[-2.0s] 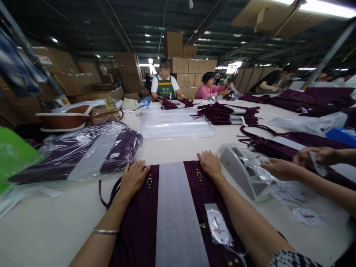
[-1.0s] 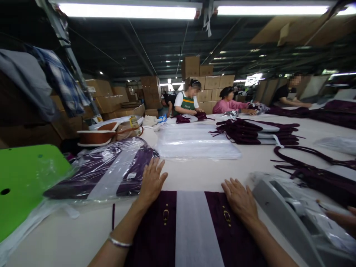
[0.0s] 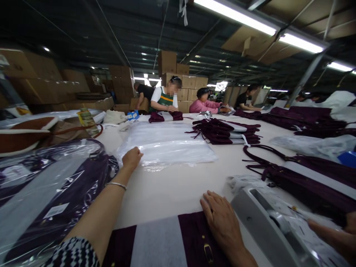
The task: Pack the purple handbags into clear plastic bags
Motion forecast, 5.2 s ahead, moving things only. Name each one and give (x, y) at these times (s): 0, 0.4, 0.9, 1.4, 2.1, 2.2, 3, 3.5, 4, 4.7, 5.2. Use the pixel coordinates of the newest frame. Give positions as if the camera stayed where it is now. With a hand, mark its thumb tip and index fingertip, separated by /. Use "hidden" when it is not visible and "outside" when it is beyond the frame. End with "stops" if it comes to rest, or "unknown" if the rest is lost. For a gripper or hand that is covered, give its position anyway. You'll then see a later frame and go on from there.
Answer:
clear plastic bag: (167, 143) (168, 143) (169, 142) (168, 143) (169, 143) (170, 142) hidden hidden outside outside outside
left hand: (142, 154)/(140, 155) (143, 158)/(144, 157) (144, 155)/(143, 156) (148, 159)/(147, 159) (129, 133)/(131, 134) (124, 135)/(123, 135) unknown
right hand: (204, 202)/(203, 195) (204, 201)/(203, 197) (205, 201)/(203, 198) (205, 201)/(203, 198) (206, 200)/(206, 193) (206, 199)/(209, 187) unknown

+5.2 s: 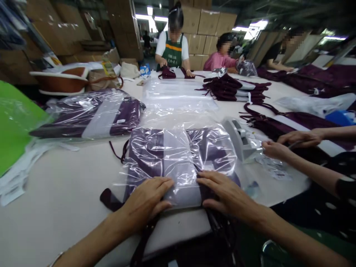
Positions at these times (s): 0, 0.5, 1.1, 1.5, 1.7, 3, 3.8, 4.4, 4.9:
clear plastic bag: (181, 152) (180, 149) (179, 157) (178, 157) (178, 156) (182, 150) (181, 146) (174, 134) (174, 104)
left hand: (169, 202)/(176, 183) (167, 174)/(163, 177) (172, 187)/(168, 173) (176, 181)/(174, 183) (186, 190)/(181, 180) (174, 173)/(177, 173) (94, 169)/(97, 174) (101, 142)/(97, 140) unknown
right hand: (205, 203)/(195, 182) (203, 180)/(198, 179) (188, 179)/(187, 180) (192, 178)/(189, 179) (188, 179)/(191, 178) (189, 170)/(187, 173) (251, 176)/(252, 179) (241, 158)/(243, 158) (232, 92)/(237, 96)

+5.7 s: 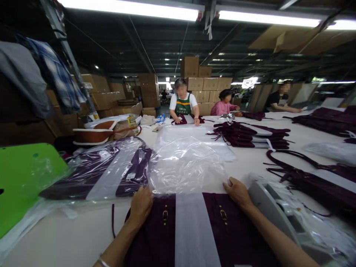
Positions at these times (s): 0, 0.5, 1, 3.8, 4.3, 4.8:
purple handbag with white paper band: (195, 239) (197, 233) (196, 232) outside outside outside
clear plastic bag: (188, 169) (184, 158) (185, 164) hidden hidden outside
left hand: (150, 192)/(153, 192) (138, 177)/(142, 177) (134, 182)/(136, 187) unknown
right hand: (225, 182)/(230, 186) (228, 181)/(230, 189) (237, 182)/(235, 190) unknown

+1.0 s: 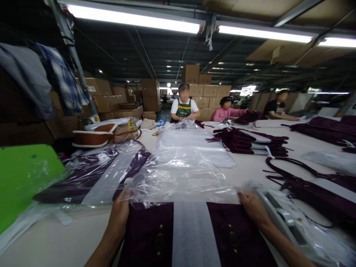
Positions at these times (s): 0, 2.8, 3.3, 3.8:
purple handbag with white paper band: (195, 245) outside outside outside
clear plastic bag: (185, 171) hidden hidden outside

